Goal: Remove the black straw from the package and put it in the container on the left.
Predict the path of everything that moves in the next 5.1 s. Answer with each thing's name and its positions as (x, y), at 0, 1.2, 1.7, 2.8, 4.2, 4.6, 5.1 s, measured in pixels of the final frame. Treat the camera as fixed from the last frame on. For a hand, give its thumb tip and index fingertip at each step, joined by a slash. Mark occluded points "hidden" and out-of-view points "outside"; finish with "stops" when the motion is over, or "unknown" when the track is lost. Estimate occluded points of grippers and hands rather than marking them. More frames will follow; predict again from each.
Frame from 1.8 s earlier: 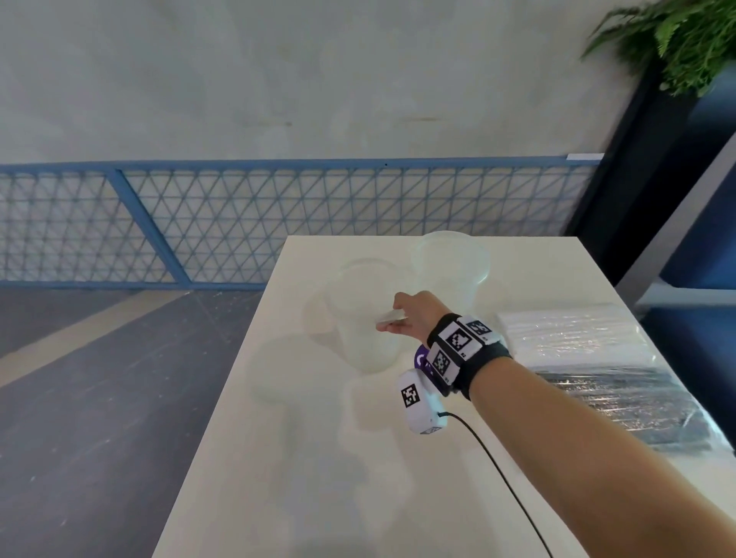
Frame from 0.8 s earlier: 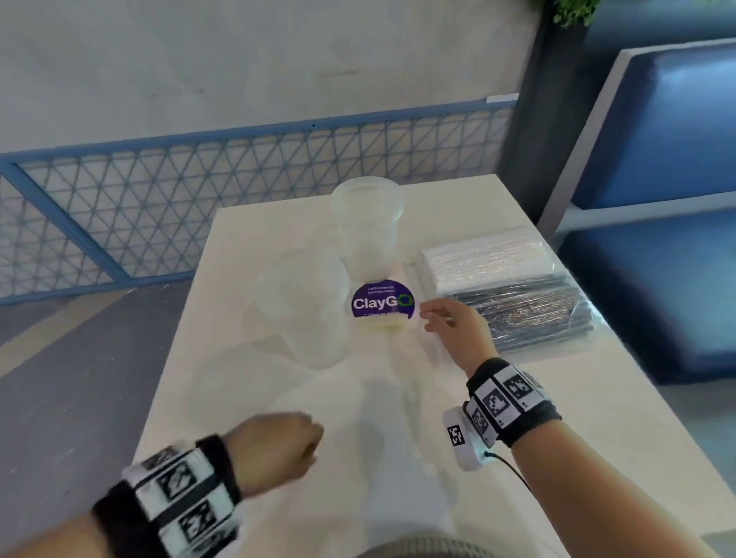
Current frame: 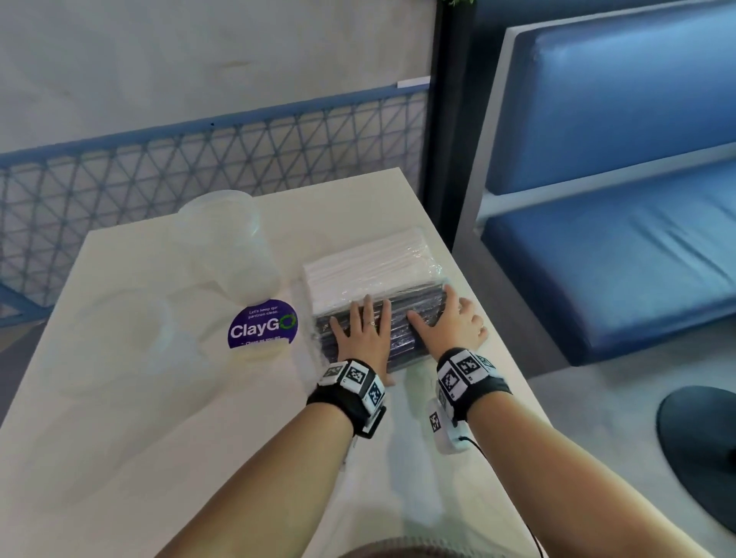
clear plastic black-straw package: (391, 328) (225, 425) (212, 428) (181, 407) (122, 451) (58, 479) (33, 494)
left hand: (394, 380)/(383, 300) (253, 421)/(235, 392) (228, 428)/(221, 400) (194, 413)/(178, 390) (124, 495)/(118, 439) (46, 524)/(42, 462) (45, 533)/(44, 470)
right hand: (411, 311)/(447, 287) (206, 359)/(194, 319) (195, 344)/(199, 335) (207, 330)/(212, 338) (124, 334)/(103, 334) (74, 421)/(35, 393) outside/(33, 455)

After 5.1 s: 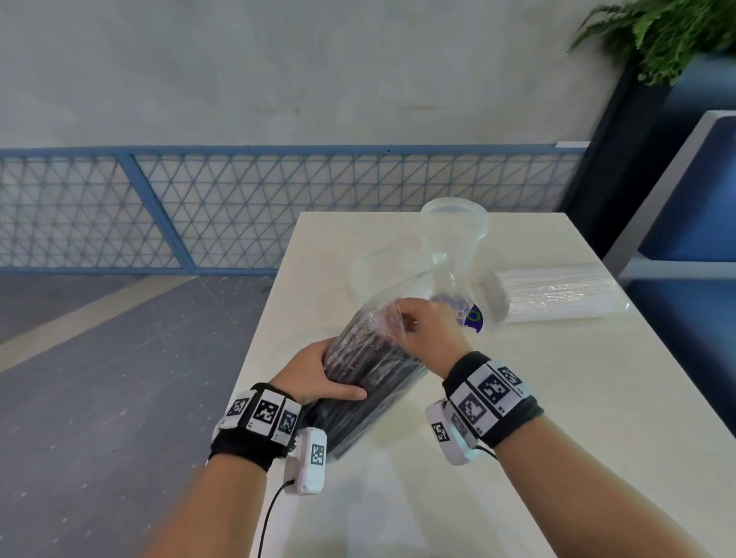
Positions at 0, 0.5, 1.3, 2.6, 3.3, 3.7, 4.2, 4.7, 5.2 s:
clear plastic black-straw package: (370, 366) (376, 358) (365, 353) (305, 322) (311, 306) (315, 307) (341, 311) (344, 319) (345, 317)
small bunch of black straws: hidden (418, 288) (411, 281) (445, 182) (411, 270) (415, 271) (448, 252) stops
left hand: (363, 398)/(362, 356) (365, 388)/(363, 348) (367, 384)/(360, 346) (306, 348)/(288, 335) (321, 325)/(300, 314) (324, 327)/(306, 316) (343, 339)/(329, 320) (366, 349)/(337, 311) (353, 344)/(338, 324)
right hand: (383, 304)/(395, 335) (430, 268)/(430, 265) (387, 260)/(390, 261) (408, 181)/(415, 186) (390, 260)/(414, 246) (419, 287)/(434, 264) (391, 247)/(381, 236) (358, 313)/(332, 276) (346, 299)/(341, 280)

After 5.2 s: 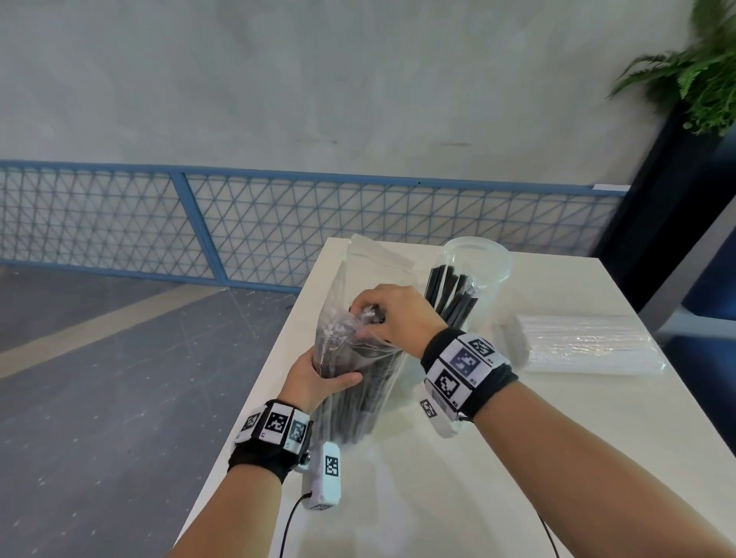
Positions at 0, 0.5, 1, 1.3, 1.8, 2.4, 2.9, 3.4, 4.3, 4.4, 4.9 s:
clear plastic black-straw package: (353, 351) (351, 359) (349, 363) (351, 363) (350, 364) (346, 361) (341, 363) (312, 349) (352, 340) stops
bunch of wrapped black straws: hidden (378, 293) (378, 306) (398, 296) (396, 286) (420, 264) (443, 256) (506, 248) (447, 307) (435, 302) (435, 302)
left hand: (360, 379)/(347, 357) (354, 376)/(342, 354) (363, 365)/(347, 331) (357, 363)/(347, 340) (361, 361)/(342, 331) (352, 358)/(338, 337) (347, 354)/(333, 338) (317, 342)/(301, 337) (355, 347)/(340, 330) (355, 348)/(340, 331) (359, 348)/(345, 326)
right hand: (355, 335)/(352, 315) (358, 300)/(393, 269) (347, 312)/(359, 307) (375, 277)/(388, 270) (353, 301)/(381, 285) (385, 264)/(392, 259) (413, 242)/(418, 240) (473, 221)/(480, 225) (429, 284)/(419, 274) (427, 290)/(438, 264) (419, 281)/(426, 263)

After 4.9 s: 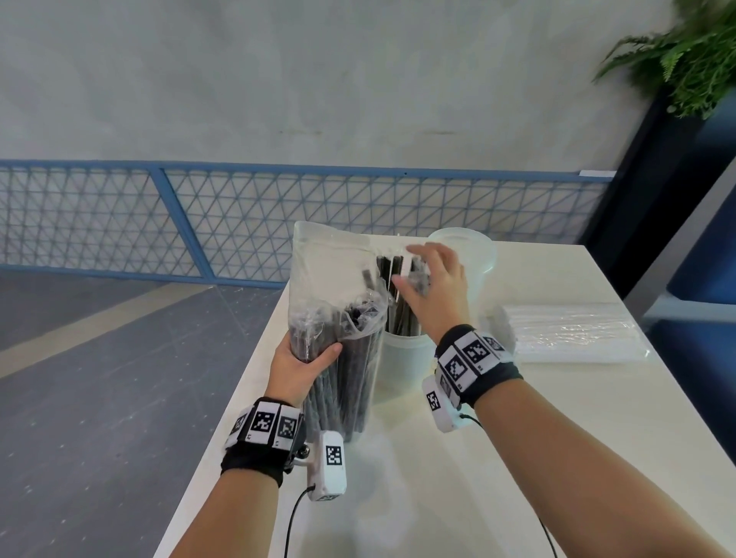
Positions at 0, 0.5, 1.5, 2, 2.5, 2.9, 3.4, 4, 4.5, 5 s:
clear plastic black-straw package: (336, 343) (336, 342) (329, 360) (331, 362) (333, 367) (333, 371) (339, 374) (334, 347) (324, 344) (312, 346)
bunch of wrapped black straws: hidden hidden hidden hidden hidden (348, 361) (357, 362) (382, 293) (424, 260) (440, 242)
left hand: (339, 347)/(324, 325) (349, 362)/(322, 322) (350, 378)/(321, 330) (343, 375)/(327, 336) (344, 390)/(331, 337) (346, 385)/(336, 356) (344, 379)/(338, 353) (351, 363)/(337, 331) (335, 370)/(325, 347) (317, 360)/(319, 352)
right hand: (399, 276)/(406, 256) (354, 319)/(367, 258) (351, 330)/(344, 319) (362, 334)/(364, 320) (329, 349)/(339, 305) (326, 360)/(338, 311) (327, 334)/(346, 319) (350, 286)/(393, 265) (394, 256)/(402, 257) (408, 231)/(426, 228)

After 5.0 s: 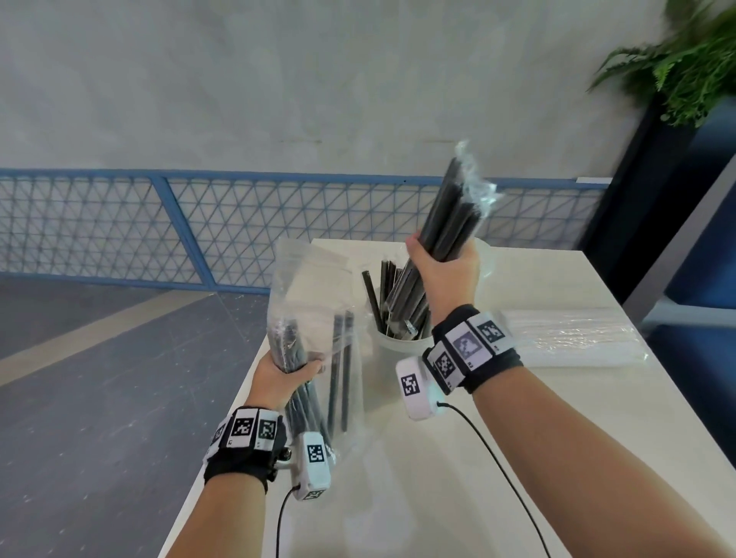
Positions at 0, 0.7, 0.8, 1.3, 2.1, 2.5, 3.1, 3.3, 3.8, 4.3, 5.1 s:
clear plastic black-straw package: (314, 351) (328, 344) (329, 344) (328, 338) (320, 340) (321, 339) (324, 346) (324, 347) (324, 351) (315, 349) (317, 381)
bunch of wrapped black straws: (439, 247) (403, 286) (403, 285) (395, 300) (395, 299) (399, 301) (398, 303) (391, 302) hidden hidden hidden
left hand: (318, 365)/(321, 356) (336, 358)/(331, 347) (335, 357)/(332, 347) (334, 351)/(331, 340) (328, 353)/(324, 345) (329, 353)/(328, 345) (333, 361)/(332, 354) (334, 361)/(331, 351) (334, 369)/(328, 365) (325, 372)/(327, 357) (323, 400)/(326, 370)
right hand: (407, 237)/(425, 234) (381, 295)/(398, 285) (380, 293)/(400, 282) (393, 281)/(401, 264) (392, 305)/(412, 278) (392, 262)/(422, 239) (397, 297)/(403, 282) (381, 270)/(386, 251) (357, 326)/(348, 311) (321, 354)/(332, 348) (297, 377)/(302, 345)

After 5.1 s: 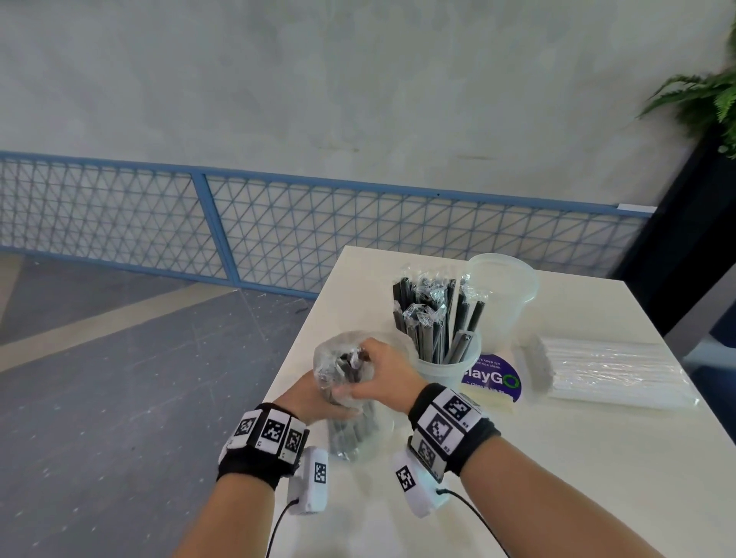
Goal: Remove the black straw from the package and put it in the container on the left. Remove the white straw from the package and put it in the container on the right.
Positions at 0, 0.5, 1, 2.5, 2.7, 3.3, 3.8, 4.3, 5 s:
clear plastic black-straw package: (354, 394) (373, 389) (378, 359) (342, 348) (346, 347) (329, 368) (362, 403) (373, 439) (353, 427)
bunch of wrapped black straws: (350, 397) (376, 394) (389, 362) (445, 310) (439, 321) (432, 322) stops
left hand: (357, 413)/(363, 383) (390, 395)/(392, 371) (375, 362)/(385, 357) (353, 379)/(349, 373) (356, 383)/(352, 375) (334, 375)/(337, 374) (354, 394)/(292, 361) (298, 396)/(301, 388) (374, 435)/(365, 388)
right hand: (337, 388)/(342, 355) (366, 357)/(376, 350) (397, 304)/(407, 289) (423, 302)/(439, 289) (417, 322)/(436, 304) (440, 384)/(456, 370) (443, 429)/(438, 413) (465, 429)/(468, 409) (419, 470)/(412, 432)

